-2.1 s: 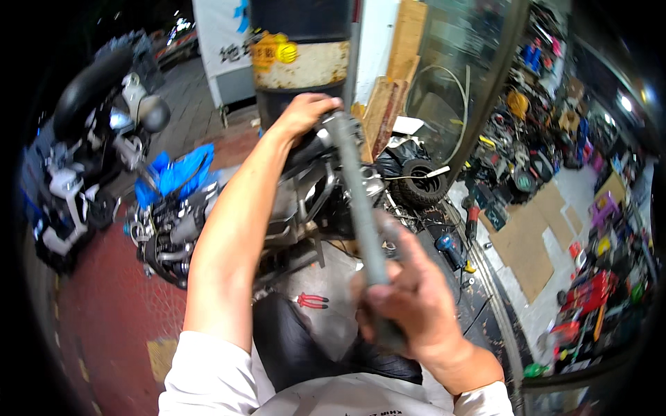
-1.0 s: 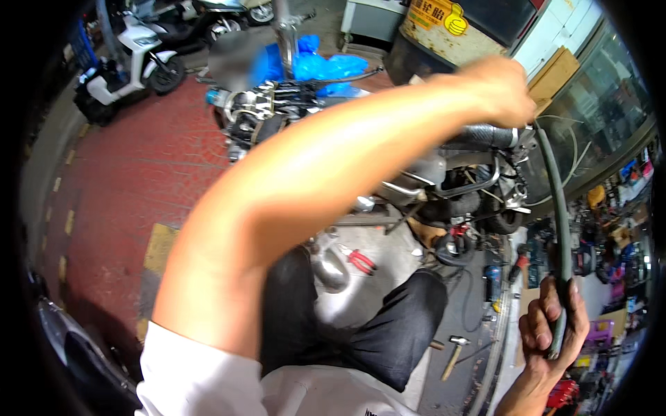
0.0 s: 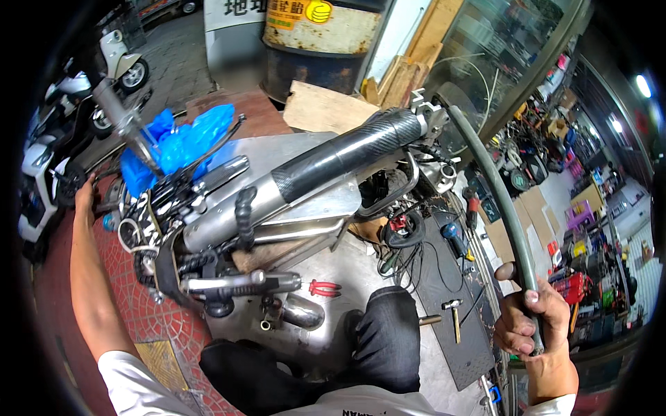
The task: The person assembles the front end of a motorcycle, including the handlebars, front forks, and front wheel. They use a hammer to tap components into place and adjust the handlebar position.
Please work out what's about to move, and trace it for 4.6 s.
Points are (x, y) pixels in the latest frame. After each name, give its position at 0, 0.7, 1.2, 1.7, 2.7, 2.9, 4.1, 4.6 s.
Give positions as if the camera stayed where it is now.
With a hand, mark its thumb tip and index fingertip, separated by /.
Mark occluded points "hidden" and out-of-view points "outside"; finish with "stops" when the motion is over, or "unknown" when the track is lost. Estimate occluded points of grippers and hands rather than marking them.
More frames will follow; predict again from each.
long grey metal pipe: (506, 213) (500, 213) (506, 219) (493, 198) (492, 207) (487, 200) (433, 198) (448, 232)
left hand: (99, 169)/(102, 184) (96, 173)/(96, 194) (98, 172)/(99, 196) (83, 175)/(86, 186) (100, 174)/(97, 186) (99, 175)/(97, 187) (104, 183)/(96, 193) (98, 180)/(97, 184)
right hand: (536, 298)/(504, 276) (526, 305)/(495, 291) (564, 309)/(547, 267) (497, 354)/(502, 353) (502, 348)/(498, 346) (496, 362)/(491, 355) (392, 369)/(377, 353) (395, 335)/(421, 324)

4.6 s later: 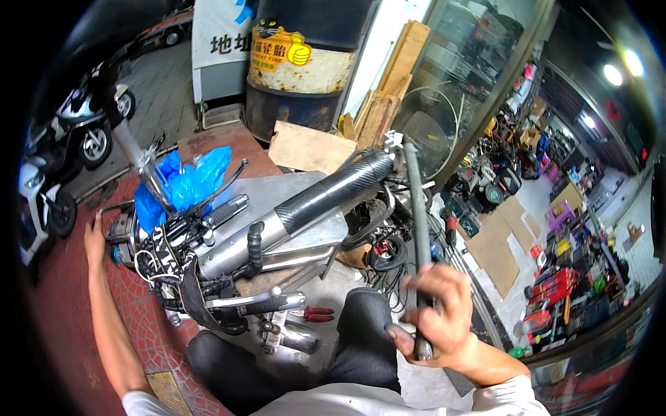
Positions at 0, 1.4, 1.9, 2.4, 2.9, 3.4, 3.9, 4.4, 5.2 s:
long grey metal pipe: (421, 244) (429, 214) (478, 253) (469, 298) (465, 293) (456, 225) hidden hidden hidden
black and silver steering column with handlebars: (295, 214) (295, 214) (295, 214) (315, 190) (302, 190) (262, 206) (287, 214) (297, 216) (392, 91)
left hand: (97, 214)/(95, 218) (452, 101)/(442, 120) (495, 187)/(484, 176) (330, 171)/(298, 154) (312, 210)/(288, 188) (246, 241)/(251, 246) (244, 237)/(249, 228) (254, 236)/(248, 224) (421, 40)/(395, 14)
right hand: (392, 328)/(411, 315) (395, 317)/(422, 292) (467, 285)/(463, 274) (466, 304)/(466, 305) (466, 306)/(468, 305) (460, 228)/(460, 223) (338, 203)/(331, 171) (338, 220)/(328, 176) (397, 121)/(364, 107)

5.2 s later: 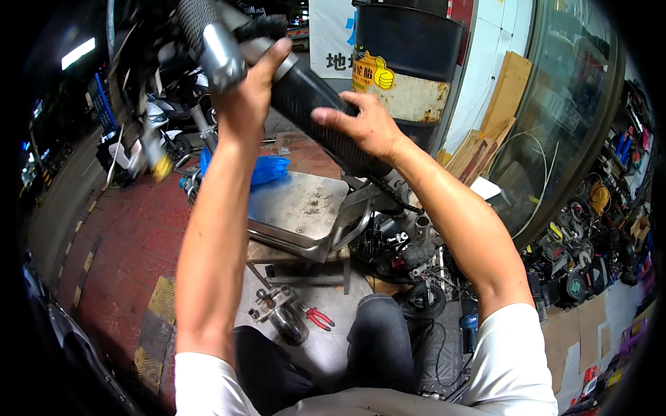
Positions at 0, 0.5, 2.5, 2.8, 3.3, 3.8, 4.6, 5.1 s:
black and silver steering column with handlebars: (297, 92) (372, 64) (360, 74) stops
left hand: (287, 44)/(268, 35) (388, 4)/outside (236, 184)/(233, 183) (220, 178)/(220, 181) (232, 180)/(228, 182) (220, 182)/(219, 186) (238, 175)/(237, 178) (214, 175)/(211, 181)
right hand: (314, 118)/(332, 113) (367, 81)/(371, 91) (430, 157)/(433, 148) (437, 157)/(440, 150) (435, 162)/(439, 156) (433, 159)/(441, 154) (433, 161)/(438, 155) (426, 161)/(431, 155)

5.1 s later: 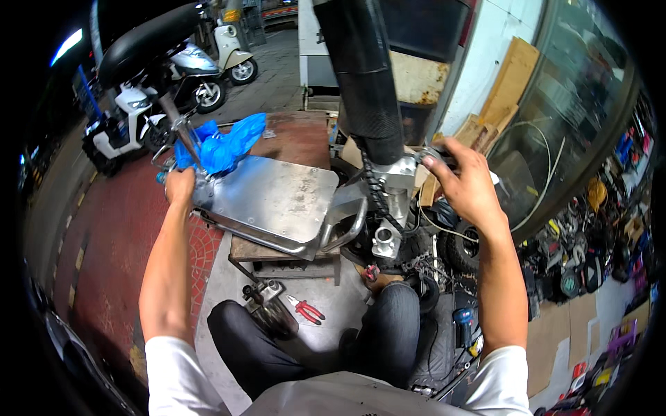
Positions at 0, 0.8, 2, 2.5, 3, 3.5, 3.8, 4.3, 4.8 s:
black and silver steering column with handlebars: (359, 62) (369, 59) (405, 84) (390, 108) (395, 137) stops
black headlight assembly with cables: hidden hidden hidden hidden (386, 221) (386, 221) (386, 221) (376, 244) (380, 223)
left hand: (196, 168)/(194, 174) (391, 30)/(369, 28) (407, 33)/(386, 31) (408, 31)/(386, 32) (368, 223)/(348, 201) (322, 333)/(317, 310) (354, 318)/(348, 299) (365, 254)/(346, 235) (377, 235)/(366, 222)
right hand: (434, 162)/(440, 154) (436, 154)/(438, 143) (414, 130)/(414, 123) (403, 154)/(411, 150) (424, 180)/(441, 164) (405, 256)/(402, 260) (405, 256)/(401, 261) (415, 234)/(408, 239) (394, 210)/(373, 210)

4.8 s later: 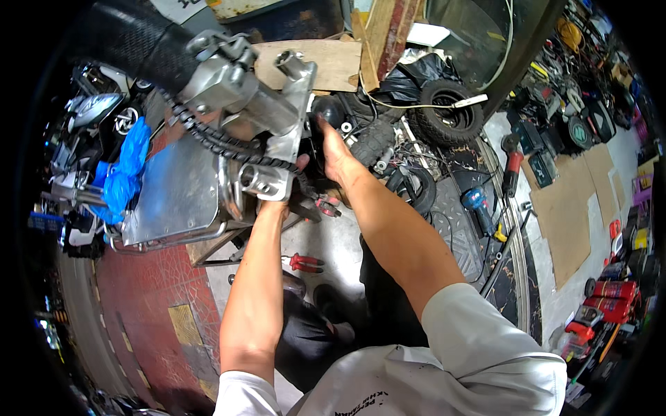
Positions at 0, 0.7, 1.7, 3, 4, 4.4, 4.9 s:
black headlight assembly with cables: (321, 135) (344, 137) (360, 123) (336, 117) (343, 118) (342, 130) (331, 145)
left hand: (306, 157)/(292, 146) (328, 156)/(347, 127) (328, 163)/(343, 139) (318, 163)/(331, 151) (320, 162)/(332, 144) (320, 167)/(338, 140) (318, 159)/(328, 152)
right hand: (317, 115)/(298, 128) (383, 95)/(373, 94) (378, 83)/(387, 75) (294, 63)/(324, 48) (379, 39)/(349, 61) (374, 65)/(344, 85) (347, 103)/(322, 124)

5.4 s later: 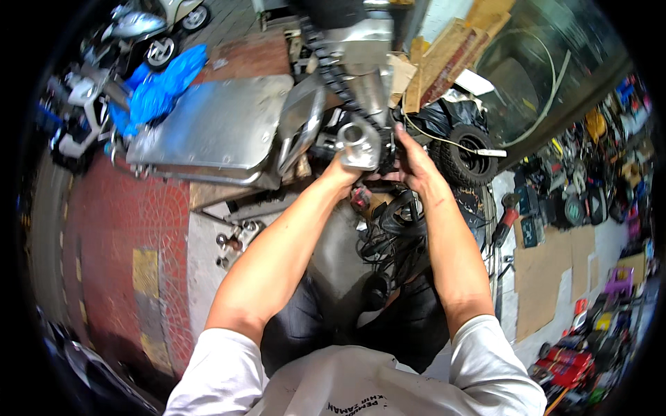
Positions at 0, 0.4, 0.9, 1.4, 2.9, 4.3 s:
black headlight assembly with cables: (383, 154) (379, 167) (369, 169) (379, 126) (399, 58) (284, 104)
left hand: (381, 142)/(381, 143) (374, 144)/(364, 130) (358, 153)/(343, 134) (326, 179)/(328, 179) (363, 19)/(355, 50) (208, 101)/(253, 87)
right hand: (398, 124)/(378, 137) (393, 138)/(384, 138) (380, 150)/(381, 149) (340, 137)/(356, 110) (422, 66)/(429, 72) (328, 26)/(316, 21)

